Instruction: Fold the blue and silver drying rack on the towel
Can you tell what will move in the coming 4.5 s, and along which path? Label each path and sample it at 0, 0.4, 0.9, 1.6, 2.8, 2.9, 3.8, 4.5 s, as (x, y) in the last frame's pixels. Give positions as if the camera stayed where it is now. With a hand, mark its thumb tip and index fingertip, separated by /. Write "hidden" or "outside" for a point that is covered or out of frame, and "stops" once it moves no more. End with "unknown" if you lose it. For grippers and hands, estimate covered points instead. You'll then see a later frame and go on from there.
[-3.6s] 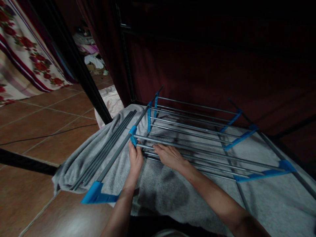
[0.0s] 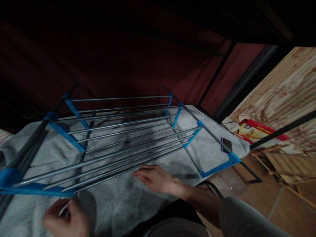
left hand: (79, 202)/(65, 195) (121, 179)/(121, 171) (127, 173)/(127, 169) stops
right hand: (139, 178)/(132, 177) (184, 157)/(181, 154) (187, 152)/(184, 148) stops

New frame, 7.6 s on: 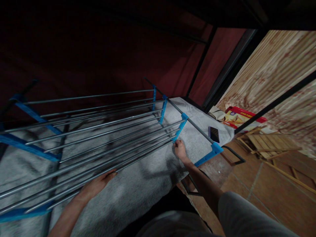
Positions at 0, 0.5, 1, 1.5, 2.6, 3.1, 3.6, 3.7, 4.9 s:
blue and silver drying rack: (118, 134) (119, 135) (119, 134) (120, 135) (127, 137) (126, 139) (123, 142) stops
left hand: (113, 173)/(114, 171) (111, 177)/(110, 174) (110, 177)/(110, 175) (110, 176)/(112, 172) (115, 178)/(114, 178) (114, 178)/(114, 177) (84, 201)/(87, 195) (76, 207)/(78, 201) (54, 216)/(54, 216)

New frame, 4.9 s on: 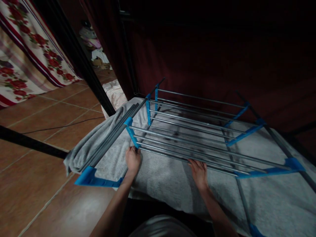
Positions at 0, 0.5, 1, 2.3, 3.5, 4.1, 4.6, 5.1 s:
blue and silver drying rack: (189, 137) (189, 136) (188, 136) (186, 130) (189, 130) (184, 129) stops
left hand: (138, 150)/(138, 150) (139, 149)/(138, 150) (139, 149)/(138, 150) (142, 150)/(132, 143) unknown
right hand: (190, 164)/(187, 161) (190, 164)/(187, 160) (190, 164)/(186, 160) (193, 168)/(187, 162) (172, 135)/(167, 134) unknown

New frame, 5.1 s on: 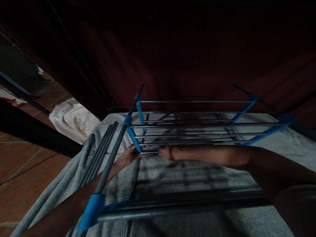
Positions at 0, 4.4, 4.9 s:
blue and silver drying rack: (187, 144) (194, 151) (194, 151)
right hand: (162, 156)/(163, 157) (219, 160)/(209, 153) (249, 221)/(242, 217)

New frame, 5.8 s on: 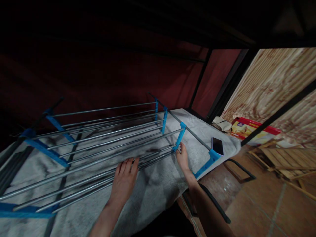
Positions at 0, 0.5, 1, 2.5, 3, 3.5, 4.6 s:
left hand: (136, 170)/(138, 160) (135, 162)/(137, 157) (135, 160)/(138, 153) (136, 158)/(138, 153) (140, 173)/(142, 164) (143, 165)/(145, 161) (142, 162)/(145, 157)
right hand: (178, 151)/(179, 143) (178, 144)/(180, 135) (178, 141)/(177, 137) (178, 141)/(177, 138) (176, 155)/(175, 147) (175, 151)/(175, 144) (175, 147)/(174, 145)

